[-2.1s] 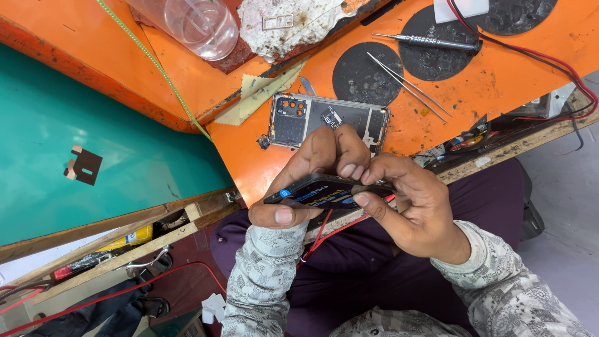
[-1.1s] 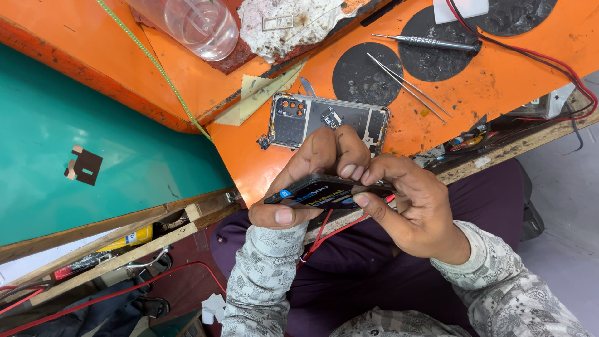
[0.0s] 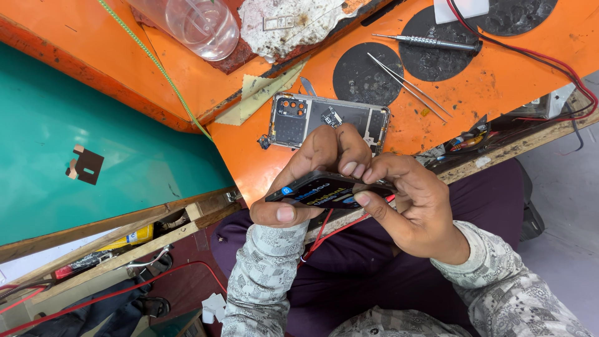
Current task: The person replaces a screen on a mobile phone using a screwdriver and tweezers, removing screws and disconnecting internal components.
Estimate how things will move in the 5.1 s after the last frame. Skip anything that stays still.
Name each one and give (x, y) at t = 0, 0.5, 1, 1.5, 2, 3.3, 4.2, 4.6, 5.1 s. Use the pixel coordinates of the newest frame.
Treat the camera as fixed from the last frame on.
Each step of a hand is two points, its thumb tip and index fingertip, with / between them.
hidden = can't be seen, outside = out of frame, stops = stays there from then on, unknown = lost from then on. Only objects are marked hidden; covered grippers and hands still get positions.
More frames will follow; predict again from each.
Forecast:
opened smartphone with new screen: (329, 191) (348, 164) (294, 160) (319, 179) (349, 176) (349, 188) (347, 191) stops
metal tweezers: (409, 86) (409, 86) (409, 86) (457, 95) (492, 165) (471, 175) (461, 183) (458, 184) (455, 190)
left hand: (286, 213)/(317, 173) (339, 182)/(324, 122) (248, 147)/(333, 105) (290, 182)/(367, 121) (345, 147)/(392, 146) (321, 125)/(396, 130) (316, 123)/(395, 133) (317, 123)/(393, 136) (312, 125)/(390, 137)
right hand: (362, 199)/(369, 178) (383, 185)/(404, 164) (415, 119)/(422, 104) (449, 119)/(449, 92) (480, 173)/(483, 153) (432, 168)/(466, 161) (425, 175)/(446, 178) (424, 178)/(442, 178) (419, 182)/(443, 182)

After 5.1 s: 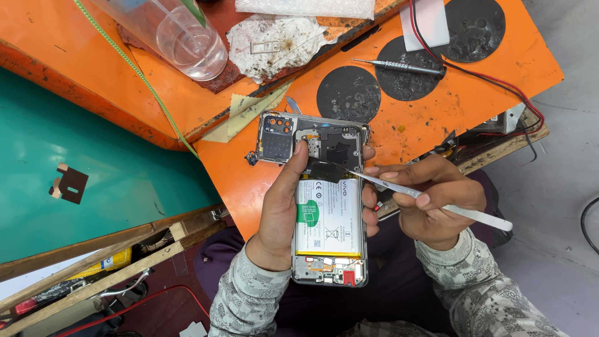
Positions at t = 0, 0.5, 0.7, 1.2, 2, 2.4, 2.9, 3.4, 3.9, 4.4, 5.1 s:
opened smartphone with new screen: (330, 207) (331, 207) (330, 207) (328, 207) (349, 197) (361, 195) (343, 187) (338, 192) (340, 199) (337, 204) (340, 205)
metal tweezers: (431, 198) (427, 211) (426, 211) (425, 207) (424, 153) (427, 158) (494, 159) (449, 188) (434, 186) (437, 179) (449, 189)
left hand: (295, 142)/(369, 152) (285, 144)/(367, 151) (287, 142)/(368, 152) (287, 142)/(367, 152) (312, 172)/(375, 175) (332, 183)/(381, 185) (339, 203)/(372, 141) (315, 147)/(373, 148) (304, 144)/(375, 152) (292, 142)/(374, 153) (300, 144)/(381, 159)
right hand: (398, 193)/(419, 192) (403, 212)/(404, 199) (401, 213)/(398, 194) (394, 207)/(406, 201) (376, 179)/(392, 160) (379, 185)/(399, 171) (503, 155)/(452, 168) (413, 184)/(428, 172) (392, 178)/(407, 174) (398, 174)/(425, 167) (400, 182)/(432, 172)

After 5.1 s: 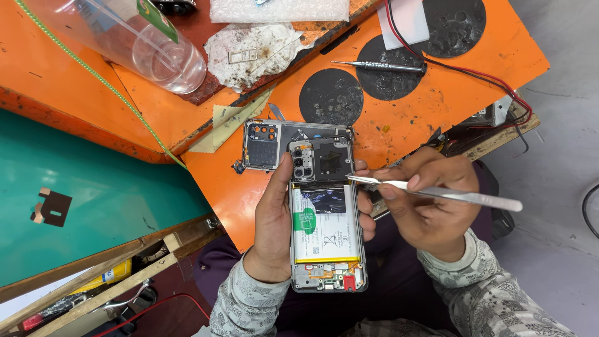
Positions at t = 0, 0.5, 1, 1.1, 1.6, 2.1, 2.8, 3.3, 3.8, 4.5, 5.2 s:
opened smartphone with new screen: (325, 213) (322, 214) (322, 211) (322, 212) (323, 213) (314, 212) (340, 205) (314, 186) (320, 180) (328, 190) (332, 199)
metal tweezers: (433, 192) (426, 204) (417, 201) (416, 207) (416, 210) (459, 205) (434, 174) (425, 165) (418, 157) (431, 180) (429, 184)
left hand: (282, 155)/(363, 165) (282, 151)/(363, 163) (278, 152)/(359, 159) (278, 153)/(358, 160) (279, 154)/(359, 163) (274, 152)/(354, 161) (296, 186)/(361, 183) (292, 178)/(325, 142) (327, 176)/(316, 134) (332, 185)/(329, 140) (336, 199)/(327, 146)
right hand: (385, 186)/(416, 175) (378, 192)/(398, 191) (372, 190)/(387, 187) (373, 191)/(387, 189) (374, 190)/(385, 192) (414, 192)/(431, 186) (370, 188)/(384, 164) (337, 237)/(345, 192) (367, 180)/(356, 177) (364, 203)/(361, 197) (369, 209)/(364, 208)

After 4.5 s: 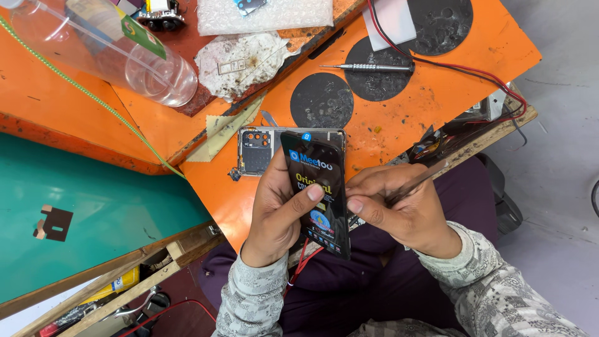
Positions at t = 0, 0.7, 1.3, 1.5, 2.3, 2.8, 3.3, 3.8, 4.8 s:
opened smartphone with new screen: (318, 194) (321, 203) (325, 218) (328, 218) (327, 216) (324, 216) (318, 210) (298, 167) (224, 181)
metal tweezers: (418, 181) (419, 184) (427, 192) (431, 191) (429, 190) (428, 189) (420, 184) (392, 162) (351, 94)
left hand: (320, 189)/(317, 145) (323, 203)/(314, 151) (321, 223)/(312, 176) (324, 223)/(316, 181) (323, 222)/(303, 161) (322, 222)/(309, 174) (313, 210)/(306, 170) (301, 182)/(269, 132) (265, 177)/(181, 164)
right hand: (354, 206)/(351, 199) (358, 211)/(354, 211) (366, 226)/(367, 224) (366, 226)/(368, 224) (366, 226)/(367, 224) (364, 224)/(365, 220) (361, 214)/(356, 211) (331, 190)/(327, 157) (354, 121)/(346, 102)

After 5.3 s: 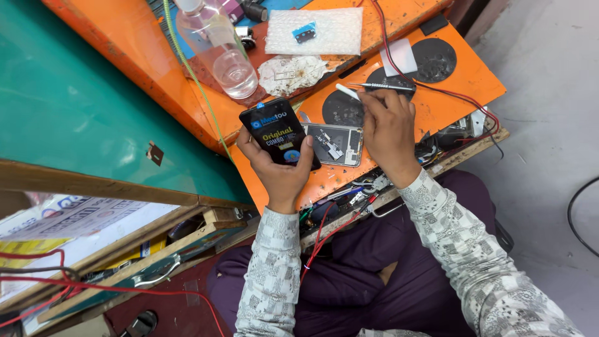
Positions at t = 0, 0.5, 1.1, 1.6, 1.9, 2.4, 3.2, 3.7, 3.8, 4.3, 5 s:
opened smartphone with new screen: (280, 137) (272, 150) (284, 148) (286, 148) (281, 145) (291, 138) (293, 140) (295, 139) (296, 137) (304, 121) (285, 154)
small phone speaker cover plate: (329, 144) (332, 140) (338, 134) (347, 129) (352, 126) (355, 130) (310, 186) (308, 183) (309, 181) (320, 165) (304, 176)
left hand: (309, 138)/(254, 117) (254, 142)/(286, 118) (256, 142)/(297, 111) (260, 138)/(295, 113) (255, 136)/(291, 108) (266, 133)/(301, 117) (265, 133)/(299, 120) (263, 131)/(300, 117) (266, 130)/(304, 119) (303, 151)/(321, 113) (279, 162)/(299, 136)
right hand: (367, 109)/(360, 94) (327, 148)/(336, 135) (329, 142)/(328, 126) (337, 132)/(347, 107) (344, 122)/(356, 110) (348, 129)/(350, 121) (311, 187)/(300, 184) (308, 192)/(299, 181) (310, 190)/(300, 180) (323, 169)/(314, 166) (366, 105)/(363, 96)

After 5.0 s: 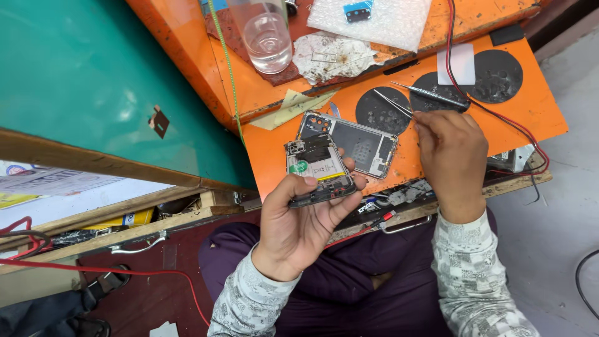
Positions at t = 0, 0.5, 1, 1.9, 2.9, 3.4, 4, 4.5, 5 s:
opened smartphone with new screen: (318, 170) (308, 184) (304, 197) (293, 198) (297, 200) (310, 205) (307, 199) (311, 198) (313, 203)
metal tweezers: (404, 110) (461, 193) (426, 273) (378, 305) (387, 229) (408, 279) (396, 265) (400, 240) (408, 289)
small phone speaker cover plate: (324, 191) (320, 205) (327, 210) (323, 213) (320, 223) (326, 227) stops
left hand: (310, 180)/(338, 151) (306, 193)/(328, 165) (312, 199)/(331, 182) (307, 208)/(324, 180) (301, 215)/(316, 172) (308, 220)/(331, 179) (305, 216)/(328, 171) (307, 220)/(338, 170) (309, 219)/(336, 177)
right hand: (418, 126)/(418, 115) (442, 203)/(440, 193) (381, 246)/(410, 241) (339, 254)/(356, 261) (356, 239)/(375, 222) (363, 255)/(391, 253) (350, 251)/(368, 245) (360, 250)/(378, 235) (357, 257)/(383, 255)

